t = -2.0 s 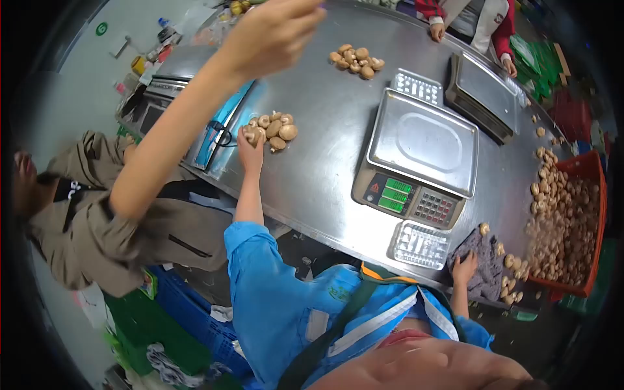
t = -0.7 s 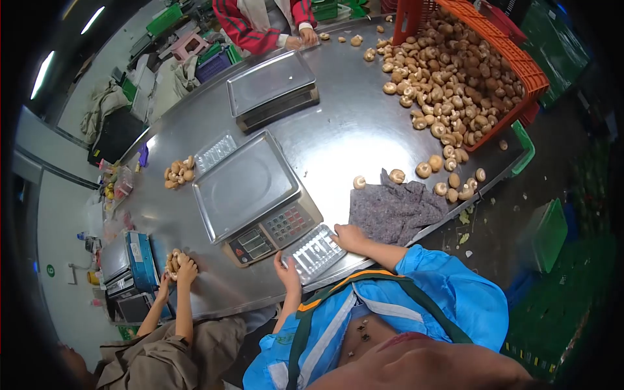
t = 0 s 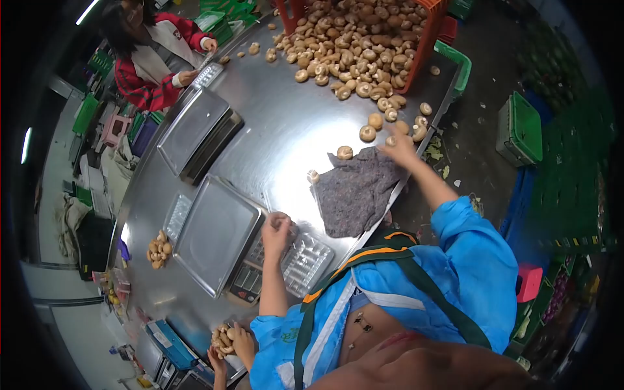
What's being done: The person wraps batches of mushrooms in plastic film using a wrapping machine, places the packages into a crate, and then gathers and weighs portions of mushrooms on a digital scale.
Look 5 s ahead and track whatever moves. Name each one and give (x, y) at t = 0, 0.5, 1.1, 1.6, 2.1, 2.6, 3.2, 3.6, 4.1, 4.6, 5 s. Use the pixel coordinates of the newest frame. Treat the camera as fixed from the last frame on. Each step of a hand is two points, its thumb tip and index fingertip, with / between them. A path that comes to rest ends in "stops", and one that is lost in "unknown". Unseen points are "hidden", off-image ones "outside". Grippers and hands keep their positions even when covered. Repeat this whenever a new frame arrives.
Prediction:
clear plastic tray for mushrooms: (288, 234) (303, 131) (355, 125) (378, 105) (345, 103) (232, 212) (223, 231) (223, 231) (225, 232) (214, 244) (213, 245)
brown mushroom: hidden hidden hidden hidden hidden hidden hidden (329, 89) (240, 179) (212, 217) (217, 222)
left hand: (291, 220)/(287, 214) (298, 130)/(293, 128) (353, 116)/(346, 114) (354, 88)/(365, 85) (328, 106)/(338, 96) (234, 216)/(244, 205) (213, 272)/(200, 267) (216, 246)/(188, 239) (212, 245)/(201, 238) (204, 253)/(190, 249) (199, 262)/(186, 254)
right hand: (377, 147)/(386, 130) (420, 143)/(403, 117) (389, 94)/(394, 74) (393, 93)/(401, 86) (355, 78)/(353, 64) (222, 212)/(209, 202) (313, 144)/(314, 126) (320, 94)/(329, 78) (244, 187)/(235, 176) (201, 235)/(194, 218) (208, 224)/(203, 216)

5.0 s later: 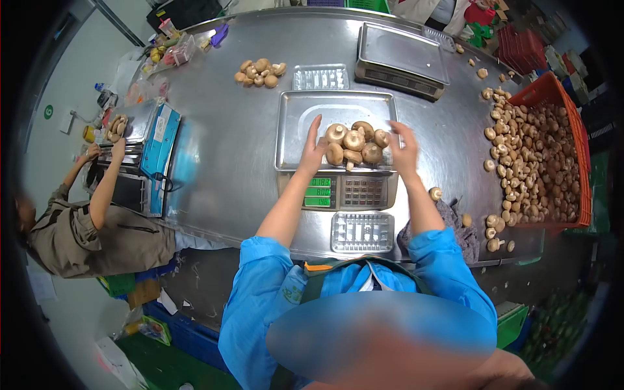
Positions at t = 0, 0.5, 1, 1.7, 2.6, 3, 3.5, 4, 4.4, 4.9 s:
clear plastic tray for mushrooms: (356, 145) (356, 145) (356, 145) (355, 146) (355, 146) (311, 128) (216, 155) (211, 154) stops
left hand: (328, 138)/(318, 116) (300, 146)/(300, 133) (278, 183)/(279, 169) (292, 183)/(292, 173) (328, 128)/(317, 120) (290, 126)/(277, 116) (199, 153)/(197, 151) (244, 190)/(246, 187) (328, 235)/(329, 215) (334, 226)/(337, 215)
right hand: (387, 135)/(390, 125) (438, 178)/(447, 170) (393, 157)/(399, 146) (372, 159)/(380, 144) (380, 136)/(396, 133) (315, 126)/(336, 108) (210, 151)/(226, 134) (311, 176)/(313, 176) (387, 238)/(394, 242) (387, 240)/(390, 243)

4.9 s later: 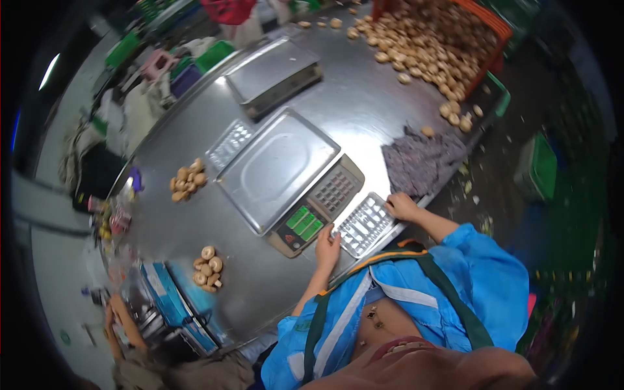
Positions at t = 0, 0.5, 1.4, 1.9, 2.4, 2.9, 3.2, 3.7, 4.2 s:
clear plastic tray for mushrooms: (366, 225) (364, 221) (375, 126) (390, 102) (411, 95) (419, 80) (403, 92) (334, 117) (288, 164)
left hand: (339, 235)/(332, 225) (339, 225)/(337, 222) (392, 132)/(386, 128) (393, 104)/(385, 101) (412, 92)/(402, 86) (413, 74)/(420, 74) (399, 90)/(407, 86) (332, 124)/(334, 114) (273, 184)/(271, 181)
right hand: (386, 204)/(391, 204) (387, 198)/(390, 196) (463, 130)/(468, 105) (466, 84)/(475, 72) (478, 68)/(491, 61) (480, 75)/(491, 69) (470, 84)/(473, 72) (343, 109)/(328, 89) (288, 134)/(282, 119)

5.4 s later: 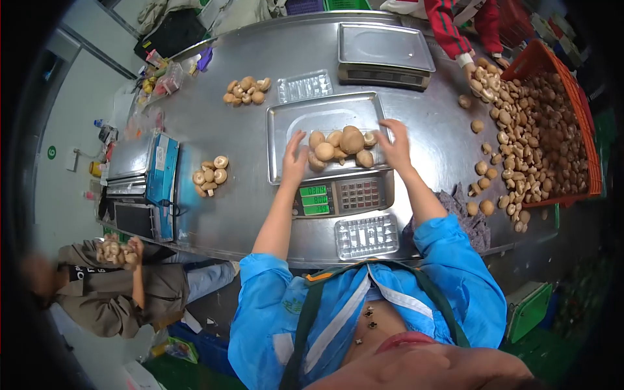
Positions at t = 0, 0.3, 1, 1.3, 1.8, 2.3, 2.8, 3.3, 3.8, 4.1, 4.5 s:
clear plastic tray for mushrooms: (342, 148) (342, 148) (342, 148) (342, 148) (342, 148) (342, 148) (342, 148) (294, 154) (213, 205) (204, 184) (202, 178)
brown mushroom: hidden hidden (448, 167) (434, 159) (401, 131) (358, 146) (358, 146) hidden hidden hidden hidden
left hand: (307, 147)/(304, 134) (264, 173)/(262, 167) (273, 176)/(273, 170) (267, 182)/(268, 176) (274, 178)/(274, 172) (280, 180)/(280, 175) (279, 156)/(276, 150) (287, 154)/(262, 147) (210, 209)/(196, 206) (199, 187)/(190, 179) (174, 175)/(169, 170)
right hand: (375, 135)/(381, 123) (467, 179)/(477, 172) (449, 164)/(457, 154) (433, 161)/(440, 151) (407, 131)/(400, 121) (368, 158)/(378, 137) (384, 153)/(395, 138) (304, 151)/(319, 128) (215, 204)/(228, 182) (205, 185)/(220, 166) (215, 181)/(218, 174)

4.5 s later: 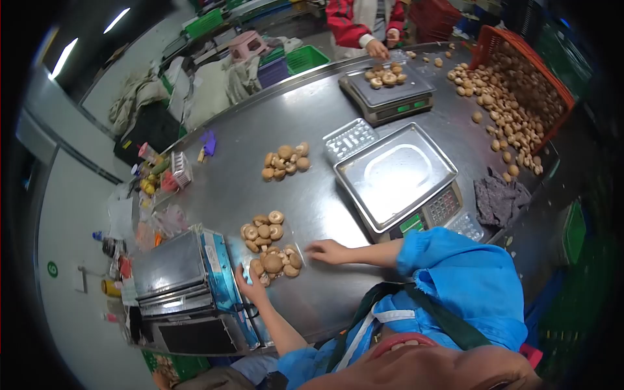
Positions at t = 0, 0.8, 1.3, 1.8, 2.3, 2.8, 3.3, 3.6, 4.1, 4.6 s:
clear plastic tray for mushrooms: (465, 226) (468, 238) (491, 226) (482, 233) (464, 238) (489, 229) (486, 158) (491, 142) (516, 142) (503, 135)
left hand: (252, 269)/(240, 265) (436, 231)/(435, 227) (495, 231)/(492, 230) (484, 236)/(480, 231) (444, 245)/(432, 239) (485, 230)/(478, 222) (481, 156)/(476, 153) (484, 135)/(479, 131) (502, 126)/(509, 128) (492, 132)/(498, 131)
right hand: (311, 256)/(307, 248) (481, 217)/(482, 218) (512, 165)/(513, 168) (508, 172)/(506, 168) (478, 227)/(480, 221) (500, 213)/(497, 215) (513, 177)/(511, 156) (527, 141)/(529, 131) (532, 150)/(535, 140) (517, 132)/(517, 117)

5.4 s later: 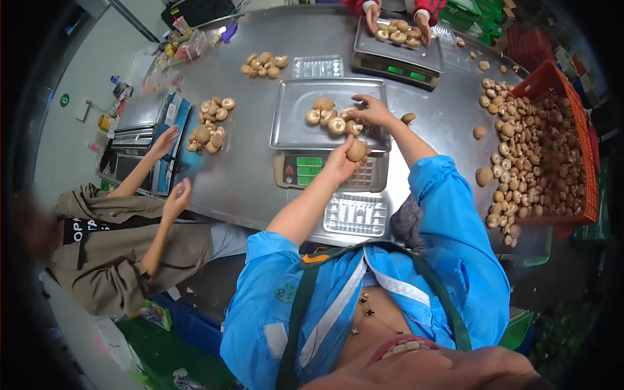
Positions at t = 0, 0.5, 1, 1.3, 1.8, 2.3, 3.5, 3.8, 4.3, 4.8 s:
clear plastic tray for mushrooms: (336, 119) (338, 116) (336, 125) (338, 124) (342, 126) (342, 126) (340, 127) (346, 128) (341, 124) (340, 125)
dark brown mushroom: (408, 119) (415, 125) (420, 130) hidden hidden hidden hidden hidden hidden hidden
large brown mushroom: (484, 175) (484, 175) (484, 175) (484, 175) (478, 164) (390, 114) (338, 121) (347, 124) (363, 117) (357, 121)
small brown mushroom: hidden hidden hidden hidden hidden hidden hidden hidden (422, 148) (458, 175)
left hand: (349, 136)/(359, 139) (344, 89)/(338, 89) (331, 104)/(326, 98) (333, 115)/(331, 105) (273, 143)/(275, 139) (284, 181)/(284, 177) (321, 123)/(314, 105) (349, 137)/(349, 108) (364, 131)/(366, 105) (263, 131)/(262, 124)
right hand: (349, 117)/(353, 101) (389, 120)/(396, 111) (417, 129)/(424, 124) (344, 131)/(350, 105) (476, 155)/(483, 157) (381, 122)/(388, 97) (373, 125)/(381, 103) (362, 131)/(356, 110) (414, 154)/(426, 146) (438, 165)/(452, 159)

